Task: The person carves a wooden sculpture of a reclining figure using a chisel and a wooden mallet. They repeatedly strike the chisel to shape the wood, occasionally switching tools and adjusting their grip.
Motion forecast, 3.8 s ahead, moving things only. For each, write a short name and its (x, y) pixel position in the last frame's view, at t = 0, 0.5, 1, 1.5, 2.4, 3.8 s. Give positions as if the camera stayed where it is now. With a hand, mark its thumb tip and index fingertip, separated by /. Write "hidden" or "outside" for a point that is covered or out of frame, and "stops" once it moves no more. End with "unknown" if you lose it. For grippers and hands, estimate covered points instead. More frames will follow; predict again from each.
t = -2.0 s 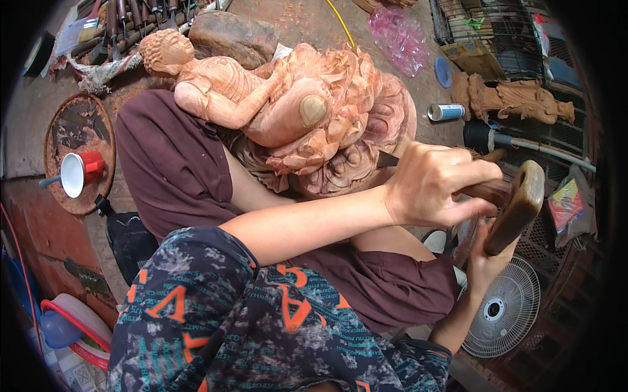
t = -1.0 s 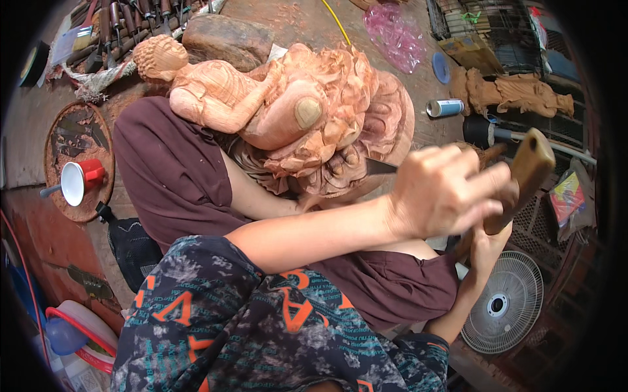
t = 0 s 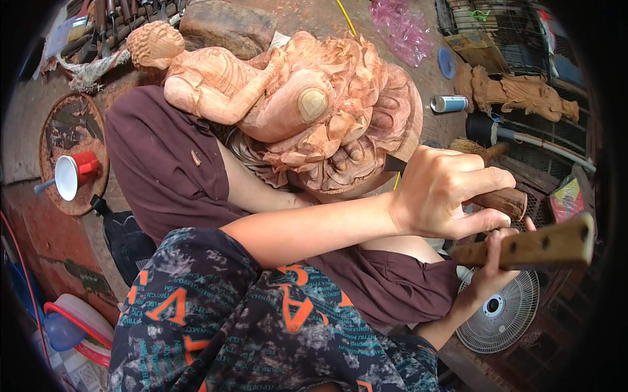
wide flat chisel with wooden handle: (457, 185) (452, 181) (446, 182) (451, 192) (451, 179) (449, 137)
flat wooden mallet with holes: (528, 249) (523, 231) (511, 214) (525, 225) (522, 235) (537, 180)
left hand: (496, 221)/(505, 179) (493, 212)/(498, 177) (486, 216)/(492, 180) (493, 238)/(502, 199) (497, 214)/(492, 174) (500, 149)/(484, 110)
right hand: (491, 232)/(515, 217) (494, 228)/(521, 215) (479, 220)/(503, 205) (481, 228)/(510, 203) (503, 220)/(531, 203) (506, 194)/(530, 171)

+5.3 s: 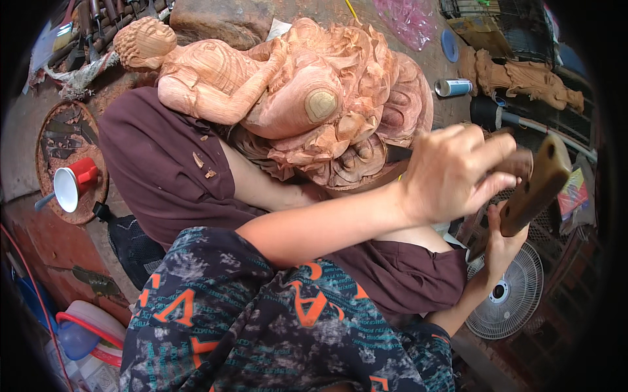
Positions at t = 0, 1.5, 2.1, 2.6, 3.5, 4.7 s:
wide flat chisel with wooden handle: (461, 159) (465, 168) (433, 143) (421, 192) (410, 224) (417, 214)
flat wooden mallet with holes: (530, 193) hidden (509, 176) (492, 180) (483, 239) (477, 323)
left hand: (506, 186)/(506, 149) (503, 196)/(508, 162) (475, 144)/(447, 152) (461, 151)/(459, 147) (413, 285)/(427, 278) (424, 270)/(433, 258)

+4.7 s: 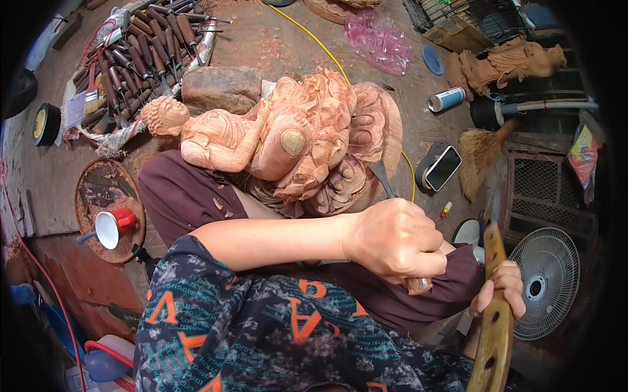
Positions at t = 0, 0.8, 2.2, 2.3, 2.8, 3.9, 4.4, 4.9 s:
wide flat chisel with wooden handle: (398, 220) (409, 192) (428, 186) (427, 188) (426, 176) (435, 160) (428, 193) (422, 178)
flat wooden mallet with holes: (496, 318) (487, 301) (521, 263) (522, 264) (538, 269) (512, 205) (540, 233) (490, 255)
left hand: (418, 272)/(421, 257) (457, 237)/(434, 225) (479, 226)/(464, 219) (477, 226)/(463, 219) (488, 207)/(463, 200) (492, 176)/(471, 171) (472, 219)/(458, 211) (450, 221)/(455, 201)
right hand: (491, 271)/(502, 281) (481, 242)/(499, 244) (480, 226)/(501, 221) (481, 226)/(502, 221) (497, 231)/(518, 226) (484, 215)/(503, 195) (490, 215)/(511, 206) (486, 221)/(495, 213)

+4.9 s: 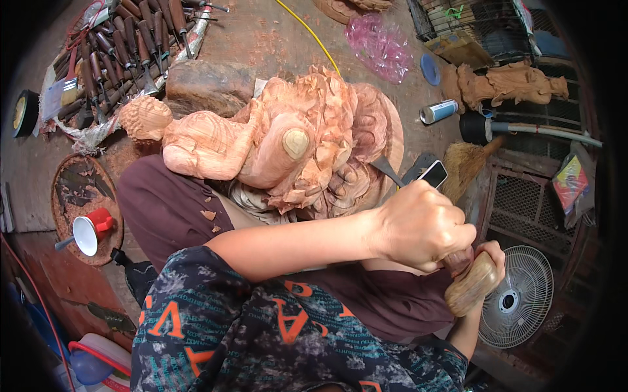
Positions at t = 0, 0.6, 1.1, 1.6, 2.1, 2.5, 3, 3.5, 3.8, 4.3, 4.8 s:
wide flat chisel with wooden handle: (418, 206) (395, 229) (274, 43) (180, 23) (180, 23) (180, 23) (180, 23) (180, 23) (180, 23) (180, 23) hidden
flat wooden mallet with holes: (473, 282) (505, 264) (487, 213) (489, 199) (498, 189) (500, 175) (538, 208) (527, 216) (526, 216) (525, 220) (524, 237)
narrow chisel with dark wooden handle: hidden hidden hidden hidden (151, 30) (191, 11) (457, 166) (453, 161) (451, 160) (449, 163) (447, 171)
left hand: (441, 254)/(450, 239) (434, 274)/(427, 270) outside (180, 30)/(173, 20) (162, 45)/(153, 24) outside (486, 184)/(492, 158) (487, 177)/(492, 150) (490, 179)/(486, 145) (486, 184)/(484, 150) (486, 198)/(481, 163)
right hand: (472, 250)/(482, 246) (463, 249)/(481, 245) (441, 251)/(458, 225) (439, 248)/(457, 216) (438, 230)/(455, 202) (450, 209)/(468, 182) (513, 215)/(530, 187) (509, 215)/(524, 189) (507, 219)/(523, 190) (498, 213)/(529, 188) (511, 221)/(544, 200)

